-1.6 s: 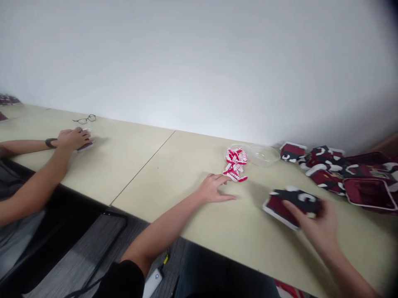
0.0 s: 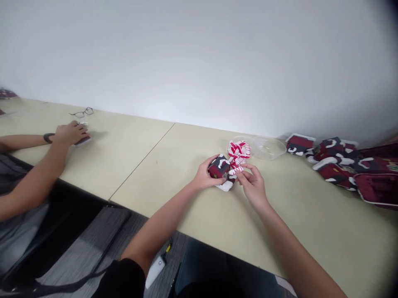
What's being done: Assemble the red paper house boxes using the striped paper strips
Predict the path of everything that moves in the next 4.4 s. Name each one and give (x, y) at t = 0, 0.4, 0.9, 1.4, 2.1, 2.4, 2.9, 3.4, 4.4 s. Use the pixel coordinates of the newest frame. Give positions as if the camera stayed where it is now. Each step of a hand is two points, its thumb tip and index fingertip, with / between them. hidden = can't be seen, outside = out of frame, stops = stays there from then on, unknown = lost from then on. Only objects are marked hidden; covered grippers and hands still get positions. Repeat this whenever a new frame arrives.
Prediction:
red paper house box: (220, 171) (219, 171) (224, 170) (231, 166) (232, 166) (229, 167) (227, 169) (225, 168) (228, 170)
red and white striped paper strip: (236, 171) (232, 173) (233, 176) (236, 181) (233, 178) (232, 177) (232, 175) (232, 174) (228, 176)
left hand: (227, 180)/(220, 155) (228, 183)/(222, 157) (230, 185)/(224, 156) (232, 188)/(224, 154) (235, 193)/(229, 156) (233, 187)/(226, 157) (233, 182)/(224, 157) (234, 180)/(223, 157) (231, 182)/(226, 160)
right hand: (236, 170)/(240, 167) (231, 175)/(235, 169) (232, 178)/(239, 172) (237, 183)/(243, 178) (236, 180)/(238, 173) (234, 180)/(236, 171) (234, 178)/(234, 168) (234, 176)/(235, 171) (231, 176)/(230, 174)

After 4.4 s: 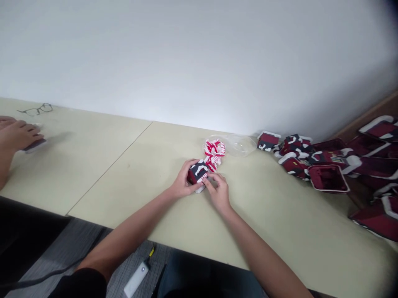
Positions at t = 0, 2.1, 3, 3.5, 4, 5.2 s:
red paper house box: (198, 174) (68, 159) stops
red paper house box: (328, 178) (319, 186) (204, 172) (182, 158) (187, 169) (194, 173)
red paper house box: (376, 220) (376, 220) (376, 220) (350, 208) (337, 202) (337, 202)
left hand: (204, 185)/(200, 162) (197, 176)/(185, 153) (214, 179)/(197, 153) (194, 167)/(169, 145) (186, 158)/(175, 148) (193, 162)/(190, 160)
right hand: (205, 179)/(204, 176) (337, 193)/(339, 193) (263, 198)/(273, 183) unknown

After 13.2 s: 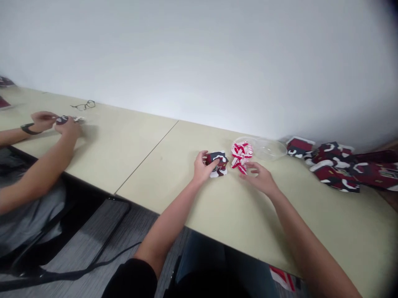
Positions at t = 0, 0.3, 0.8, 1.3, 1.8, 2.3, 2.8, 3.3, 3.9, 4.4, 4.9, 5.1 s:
red paper house box: (217, 164) (228, 165) (236, 167) (231, 166) (226, 164) (229, 161) (233, 166) (232, 170) (237, 172) (227, 154) (136, 142) (78, 120)
red and white striped paper strip: hidden (245, 169) (237, 168) (223, 163) (219, 165) (218, 163) (222, 166) (222, 169) (222, 171) hidden hidden hidden
left hand: (219, 160)/(210, 152) (221, 158)/(210, 152) (221, 157)/(213, 153) (220, 156)/(216, 157) (220, 156)/(217, 156) (220, 158)/(216, 156) (225, 168)/(218, 158) (224, 171)/(219, 160) (227, 175)/(221, 160) (198, 152)/(188, 144) (142, 143)/(122, 141) (155, 141)/(123, 138)
right hand: (238, 174)/(243, 165) (243, 170)/(246, 171) (237, 169)/(236, 166) (224, 166)/(220, 165) (223, 165)/(218, 165) (222, 165)/(219, 166) (222, 169)/(228, 152) (223, 172)/(222, 159) (222, 173)/(226, 158) (271, 171)/(275, 158) (327, 178)/(358, 180) (328, 180)/(357, 182)

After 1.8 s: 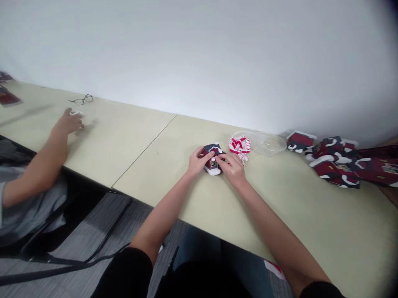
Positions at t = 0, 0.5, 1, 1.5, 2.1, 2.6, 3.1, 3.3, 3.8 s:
red paper house box: (213, 159) (215, 156) (220, 160) (218, 164) (224, 167) (212, 148) (125, 136) (54, 113) (54, 113)
red paper house box: (336, 173) (336, 173) (336, 173) (336, 173) (336, 173) (336, 173) (336, 170) (334, 171) (282, 188)
left hand: (214, 151)/(212, 150) (215, 153)/(211, 150) (218, 163)/(213, 152) (218, 165)/(213, 155) (220, 169)/(216, 154) (192, 146)/(183, 138) (137, 137)/(116, 136) (149, 136)/(116, 132) (233, 174)/(225, 148)
right hand: (218, 160)/(213, 160) (217, 159)/(214, 160) (216, 163)/(224, 146) (217, 166)/(218, 153) (216, 167)/(221, 152) (266, 165)/(271, 152) (325, 173)/(356, 174) (325, 174)/(355, 176) (288, 186)/(292, 169)

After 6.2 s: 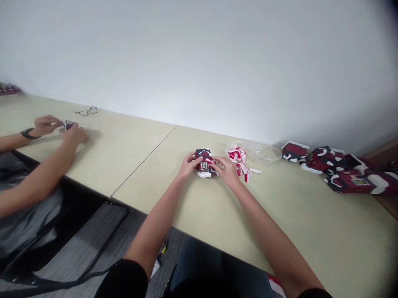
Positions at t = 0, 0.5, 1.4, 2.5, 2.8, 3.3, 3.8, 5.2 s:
red paper house box: (205, 163) (207, 165) (206, 164) (202, 166) (203, 167) (203, 165) (204, 164) (135, 144)
left hand: (204, 156)/(202, 154) (206, 157)/(203, 154) (206, 157)/(203, 154) (208, 162)/(202, 157) (205, 160)/(202, 156) (203, 157)/(202, 155) (208, 163)/(203, 156) (222, 165)/(215, 151)
right hand: (211, 163)/(210, 162) (210, 164)/(205, 164) (213, 164)/(207, 165) (209, 166)/(206, 166) (210, 165)/(206, 165) (210, 165)/(206, 165) (211, 166)/(206, 167) (280, 153)/(303, 156)

